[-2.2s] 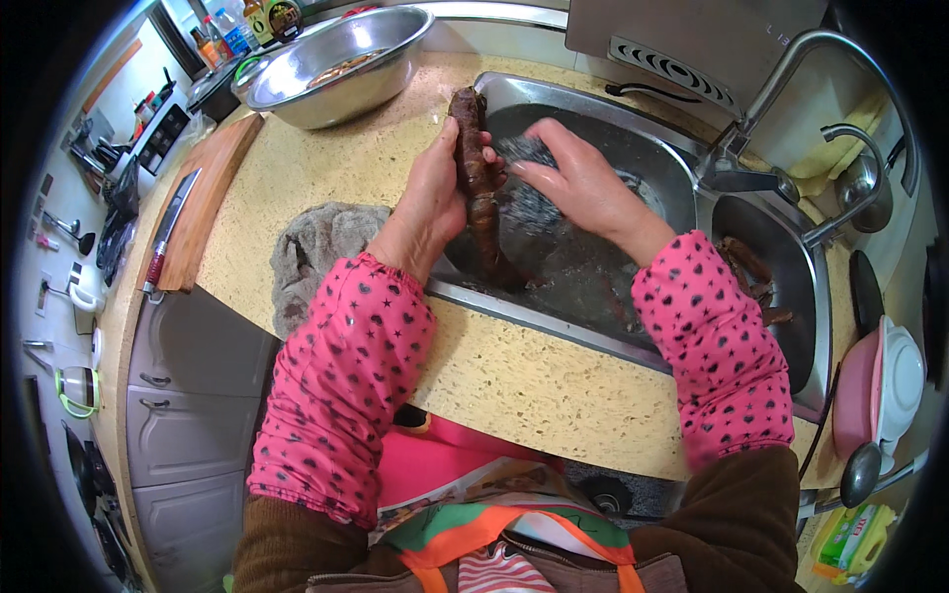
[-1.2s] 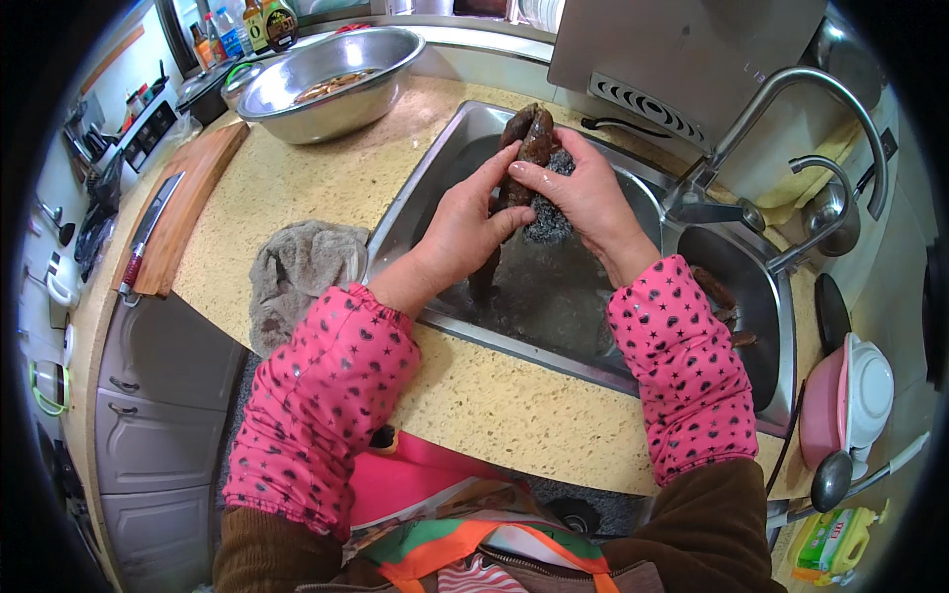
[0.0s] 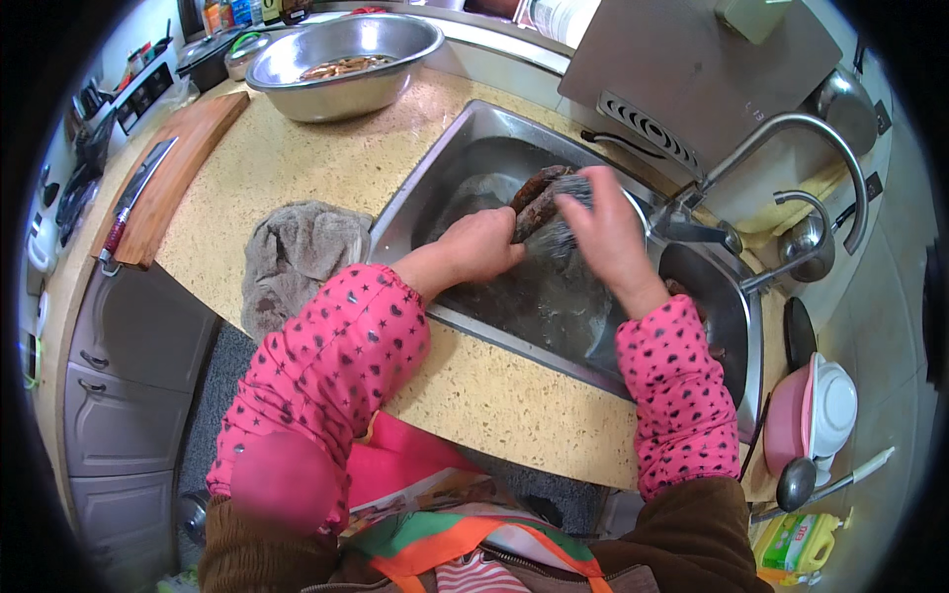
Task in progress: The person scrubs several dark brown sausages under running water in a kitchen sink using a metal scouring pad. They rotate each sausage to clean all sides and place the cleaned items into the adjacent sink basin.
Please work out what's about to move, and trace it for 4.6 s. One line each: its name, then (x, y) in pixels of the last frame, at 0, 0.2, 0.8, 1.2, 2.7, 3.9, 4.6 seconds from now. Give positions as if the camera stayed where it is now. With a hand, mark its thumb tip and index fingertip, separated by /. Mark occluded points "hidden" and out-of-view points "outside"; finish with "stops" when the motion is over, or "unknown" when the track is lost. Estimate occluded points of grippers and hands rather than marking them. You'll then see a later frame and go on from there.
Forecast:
dark brown sausage links: (534, 205) (540, 228) (530, 229) (513, 235) (500, 211) (469, 197) (457, 231)
steel wool scouring pad: (565, 208) (558, 217) (560, 206) (526, 236) (556, 224) hidden (481, 215)
left hand: (516, 249)/(501, 235) (524, 261)/(511, 248) (523, 258)/(505, 241) (517, 254)/(500, 234) (508, 185)/(517, 184) (478, 148)/(483, 169) (469, 166)/(491, 176)
right hand: (561, 201)/(581, 178) (560, 202)/(572, 194) (555, 210)/(567, 204) (529, 224)/(532, 208) (553, 189)/(563, 178) (531, 302)/(522, 274) (480, 227)/(488, 206)

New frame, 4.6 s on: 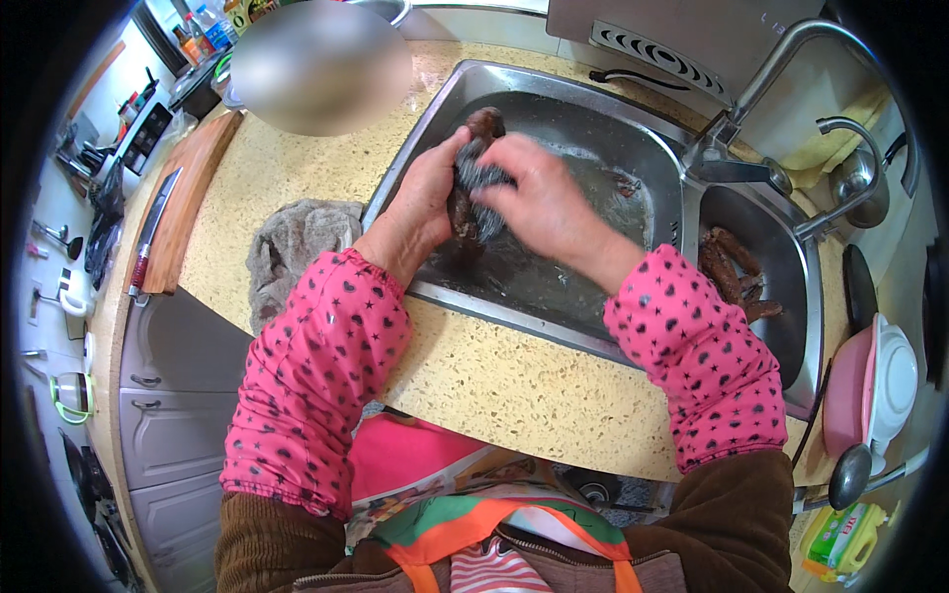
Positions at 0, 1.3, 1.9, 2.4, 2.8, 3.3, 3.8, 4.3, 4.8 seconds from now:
dark brown sausage links: (464, 200) (493, 177) (562, 178) (558, 164) (514, 143) (494, 251) (532, 167) (486, 187) (477, 174)
steel wool scouring pad: (480, 181) (543, 192) hidden hidden hidden (515, 180) (565, 145) (550, 193) (521, 209)
left hand: (464, 129)/(491, 136) (488, 127)/(515, 121) (547, 214)/(554, 158) (515, 209)/(516, 192) (508, 183)/(507, 185) (513, 192)/(513, 187) (523, 207)/(528, 182) (500, 140)/(507, 160) (462, 120)/(492, 135)
right hand: (481, 194)/(487, 169) (521, 165)/(531, 118) (626, 163)/(616, 147) (623, 136)/(612, 110) (575, 271)/(547, 259) (529, 168)/(512, 153) (573, 128)/(566, 115) (540, 163)/(530, 160) (492, 195)/(498, 175)

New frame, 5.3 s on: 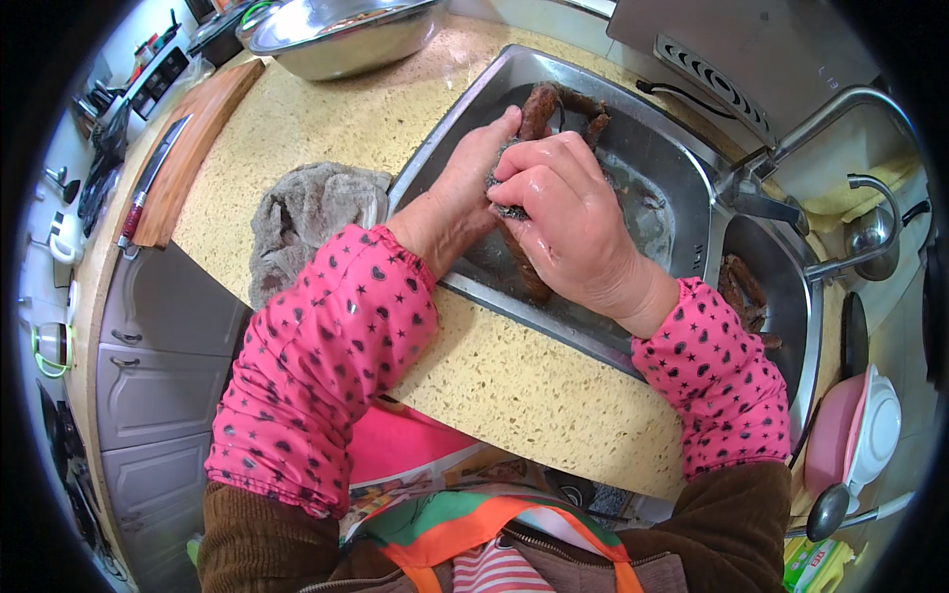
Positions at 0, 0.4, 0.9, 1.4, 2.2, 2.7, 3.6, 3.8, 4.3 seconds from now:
dark brown sausage links: (534, 119) (495, 155) (491, 151) (552, 162) (646, 124) (661, 124) (642, 122) (615, 130) (579, 170)
steel wool scouring pad: (507, 185) (544, 247) (527, 184) (593, 211) (658, 211) (678, 213) (665, 217) (647, 229) (617, 255)
left hand: (513, 106)/(546, 127) (488, 94)/(525, 113) (473, 101)/(509, 109) (539, 109)/(558, 110) (597, 241)/(571, 243) (576, 219)/(569, 178) (588, 190)/(581, 179) (583, 190)/(581, 173) (561, 132)/(576, 133)
right hand: (514, 211)/(513, 192) (556, 259)/(539, 234) (513, 204)/(526, 147) (574, 171)/(556, 152) (669, 150)/(630, 138) (680, 160)/(645, 139) (661, 172)/(627, 150) (636, 185)/(603, 165) (602, 226)/(563, 200)

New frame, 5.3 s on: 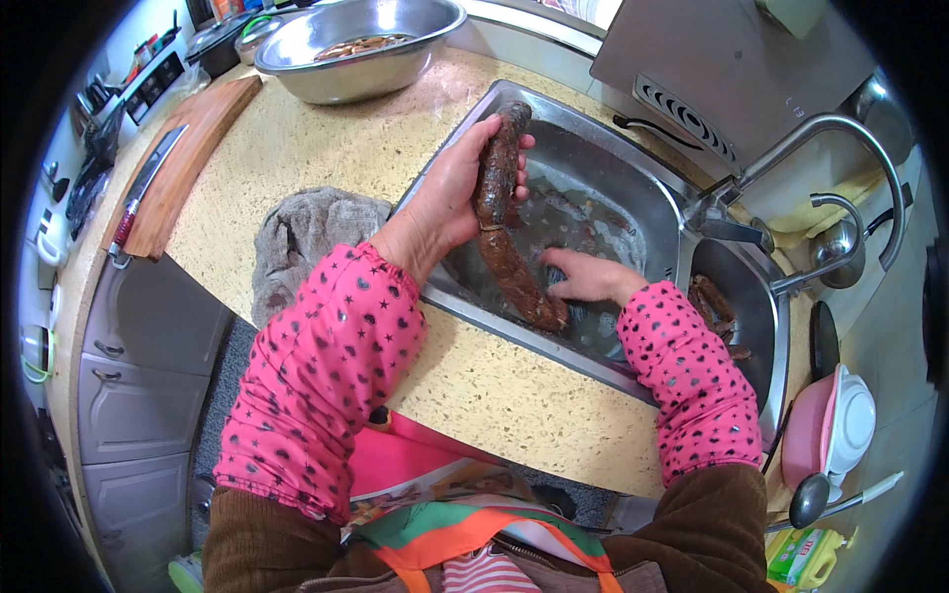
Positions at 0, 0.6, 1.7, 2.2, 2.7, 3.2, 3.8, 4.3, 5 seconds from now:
dark brown sausage links: (497, 200) (488, 222) (492, 223) (522, 220) (553, 201) (518, 182) (504, 209) (490, 221) (499, 220)
steel wool scouring pad: (556, 279) (514, 168) (518, 146) (578, 149) (601, 145) (543, 248) (549, 139) (525, 167) (531, 149)
left hand: (490, 119)/(527, 142) (487, 131)/(520, 146) (491, 140)/(523, 149) (545, 173)/(562, 184) (560, 228)/(562, 194) (534, 158)/(543, 182) (505, 141)/(529, 165) (490, 137)/(518, 155) (549, 195)/(547, 174)
right hand: (552, 292)/(542, 259) (507, 198)/(519, 172) (513, 158)/(526, 149) (581, 139)/(592, 136) (585, 138)/(596, 137) (554, 271)/(548, 251) (541, 163)/(552, 144) (528, 190)/(533, 168) (556, 158)/(553, 140)

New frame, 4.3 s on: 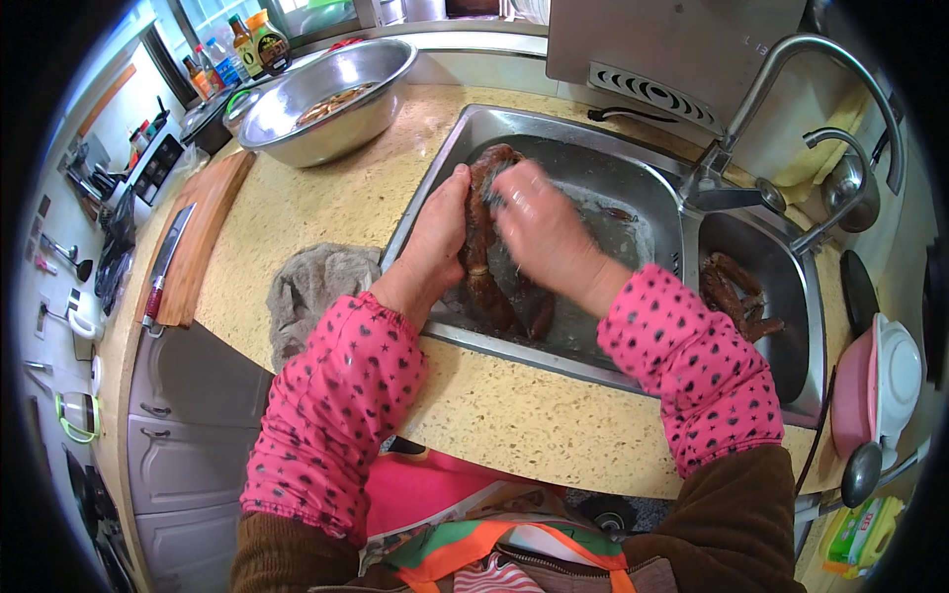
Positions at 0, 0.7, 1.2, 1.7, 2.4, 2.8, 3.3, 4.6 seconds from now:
dark brown sausage links: (479, 245) (485, 242) (502, 223) (502, 229) (479, 259) (512, 205) (581, 216) (578, 245)
steel wool scouring pad: (497, 185) (497, 166) (509, 160) (529, 152) (495, 244) (567, 225) (619, 209) hidden
left hand: (459, 164)/(492, 175) (526, 207)/(524, 187) (520, 215)/(518, 186) (494, 164)/(519, 183) (464, 162)/(502, 172) (536, 201)/(539, 165) (564, 284)/(570, 284) (549, 217)/(569, 264)
right hand: (506, 207)/(504, 185) (524, 169)/(516, 152) (531, 168)/(522, 154) (538, 162)/(529, 142) (508, 220)/(492, 207) (520, 161)/(523, 178) (581, 167)/(562, 154) (599, 210)/(583, 181)

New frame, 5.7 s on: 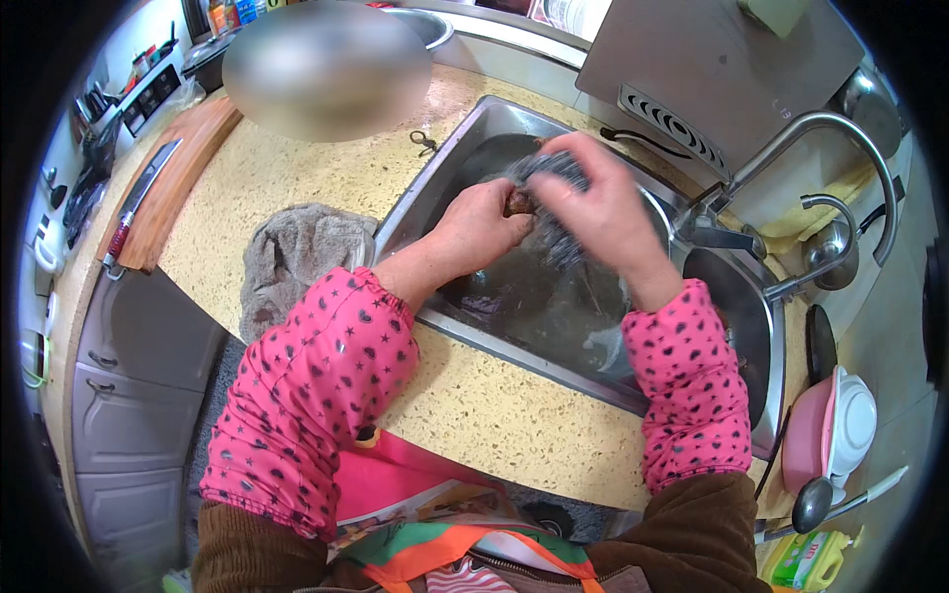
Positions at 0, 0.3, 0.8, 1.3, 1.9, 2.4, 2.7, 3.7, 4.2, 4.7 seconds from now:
dark brown sausage links: (517, 202) (537, 201) (548, 191) (514, 211) (486, 242) (477, 225) (486, 227) (478, 236) (694, 243) (757, 340)
steel wool scouring pad: (552, 190) (577, 184) (614, 199) (577, 174) (497, 209) (502, 206) (544, 216) (510, 306) (742, 261) (786, 352)
left hand: (532, 220)/(513, 214) (541, 222)/(539, 218) (562, 215)/(561, 198) (508, 148)/(530, 179) (482, 153)/(504, 179) (479, 150)/(503, 173) (528, 168)/(524, 178) (510, 140)/(517, 139) (525, 160)/(521, 154) (532, 183)/(529, 177)
right hand: (545, 180)/(552, 156) (563, 178)/(567, 159) (614, 158)/(605, 156) (575, 140)/(584, 130) (501, 218)/(500, 199) (507, 216)/(502, 189) (548, 237)/(544, 222) (478, 281)/(456, 254) (743, 210)/(738, 196) (778, 303)/(776, 300)

